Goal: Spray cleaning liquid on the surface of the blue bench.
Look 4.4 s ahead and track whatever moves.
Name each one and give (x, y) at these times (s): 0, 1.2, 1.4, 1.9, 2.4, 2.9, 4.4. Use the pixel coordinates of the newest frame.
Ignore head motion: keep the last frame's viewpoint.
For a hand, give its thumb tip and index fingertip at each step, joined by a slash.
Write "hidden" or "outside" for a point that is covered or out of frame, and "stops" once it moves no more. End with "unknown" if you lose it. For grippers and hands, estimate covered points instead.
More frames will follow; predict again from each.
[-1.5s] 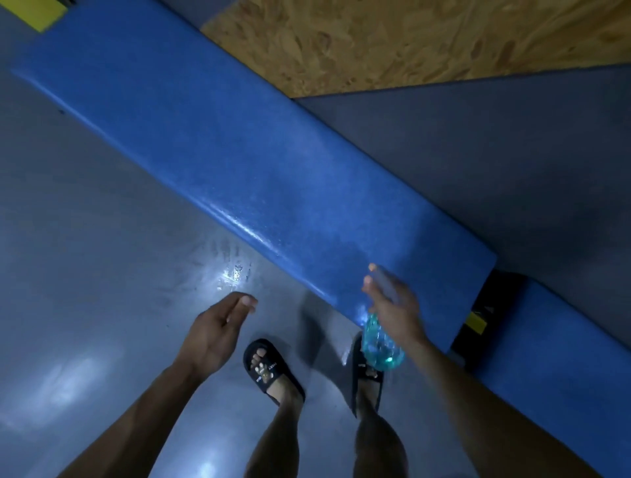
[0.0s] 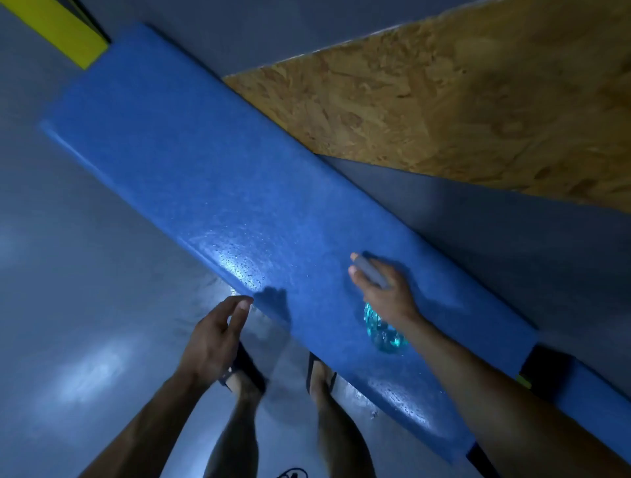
teal spray bottle with gray nozzle: (383, 317) (232, 337) (232, 317) (276, 225) (208, 241) (242, 174) (80, 186)
left hand: (245, 303)/(254, 301) (109, 263)/(126, 265) (103, 256)/(121, 258) (106, 210)/(124, 213) (84, 171)/(103, 178) (69, 158)/(88, 165) outside/(4, 136)
right hand: (352, 268)/(350, 268) (209, 281)/(209, 282) (222, 260)/(220, 262) (268, 173)/(267, 182) (189, 186)/(199, 201) (219, 128)/(225, 138) (86, 146)/(76, 152)

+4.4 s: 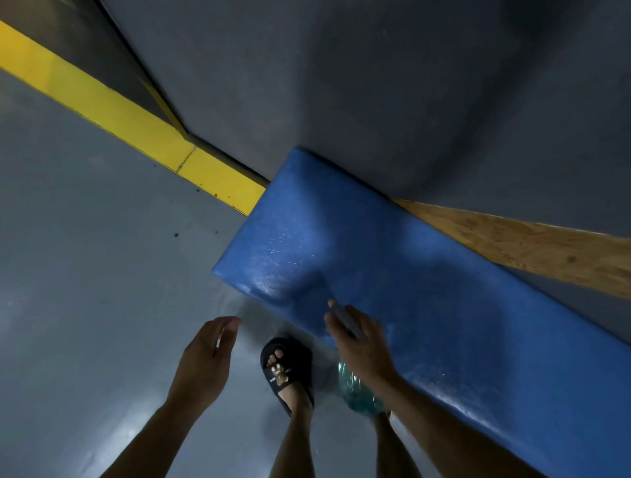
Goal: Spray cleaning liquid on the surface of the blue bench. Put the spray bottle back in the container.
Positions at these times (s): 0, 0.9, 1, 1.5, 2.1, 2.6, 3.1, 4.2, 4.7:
teal spray bottle with gray nozzle: (358, 375) (311, 378) (315, 397) outside hidden hidden hidden hidden outside
left hand: (231, 323)/(240, 319) (200, 339)/(211, 334) (212, 339)/(222, 344) (500, 388)/(456, 413) outside unknown
right hand: (328, 317)/(335, 333) (268, 320)/(281, 332) (282, 334)/(297, 354) (467, 421)/(476, 440) unknown

